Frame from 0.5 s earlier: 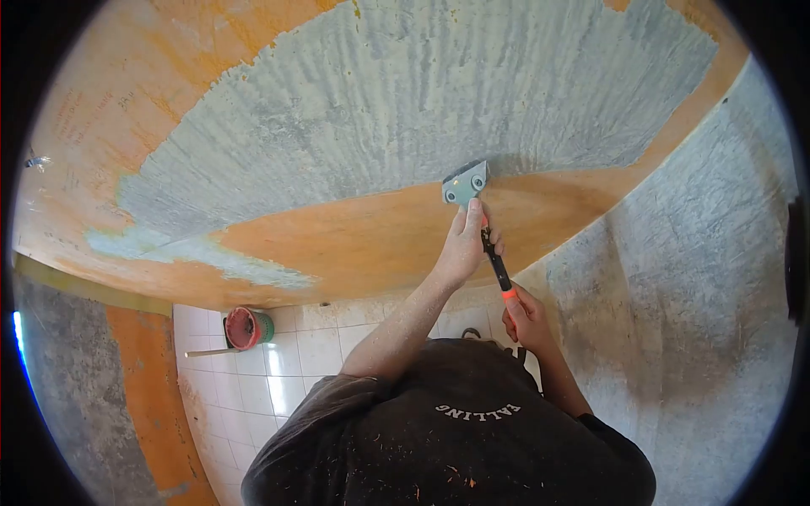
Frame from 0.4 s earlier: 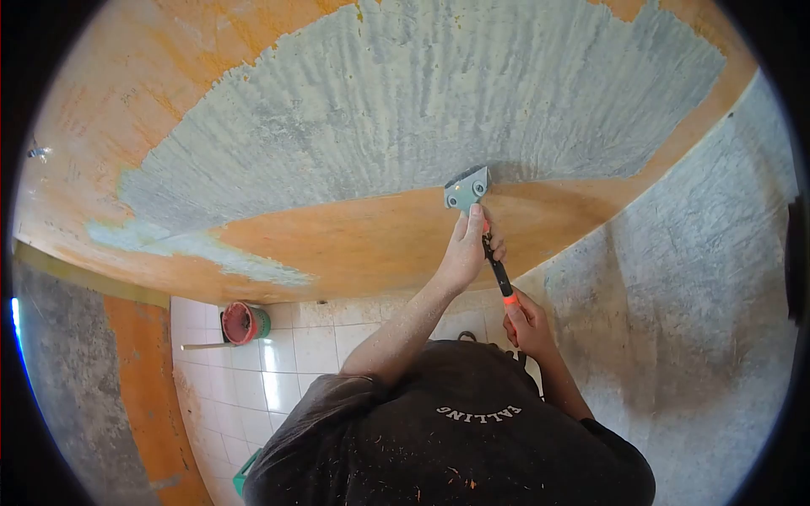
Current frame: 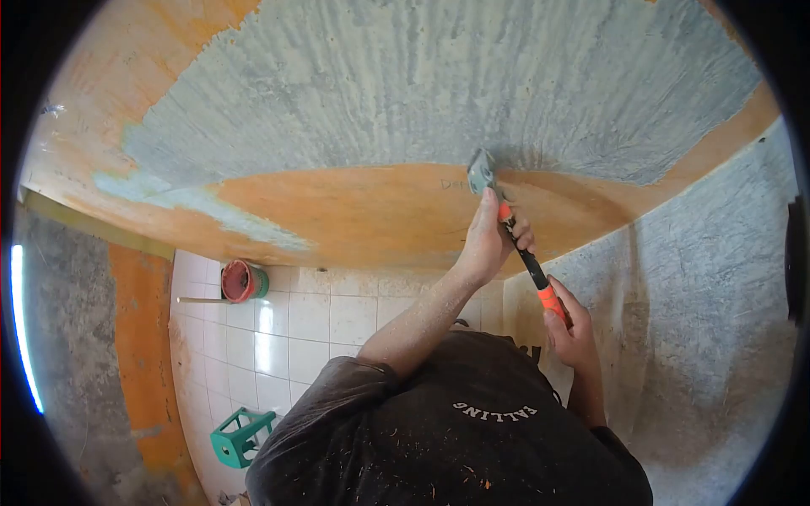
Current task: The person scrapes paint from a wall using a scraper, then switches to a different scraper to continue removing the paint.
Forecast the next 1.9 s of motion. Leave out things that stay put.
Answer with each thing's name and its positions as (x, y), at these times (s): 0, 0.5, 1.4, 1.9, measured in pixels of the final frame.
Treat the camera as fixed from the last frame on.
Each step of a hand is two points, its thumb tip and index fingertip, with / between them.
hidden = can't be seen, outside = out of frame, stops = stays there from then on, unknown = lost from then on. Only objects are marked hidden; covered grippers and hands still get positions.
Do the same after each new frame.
paint scraper with black and orange handle: (514, 233) (514, 231) (540, 227) (560, 230)
left hand: (482, 189)/(515, 205) (470, 193)/(498, 206) (519, 188)/(537, 195) (543, 192)/(560, 197)
right hand: (549, 311)/(549, 283) (553, 291)/(558, 260) (579, 289)/(574, 269) (596, 295)/(591, 276)

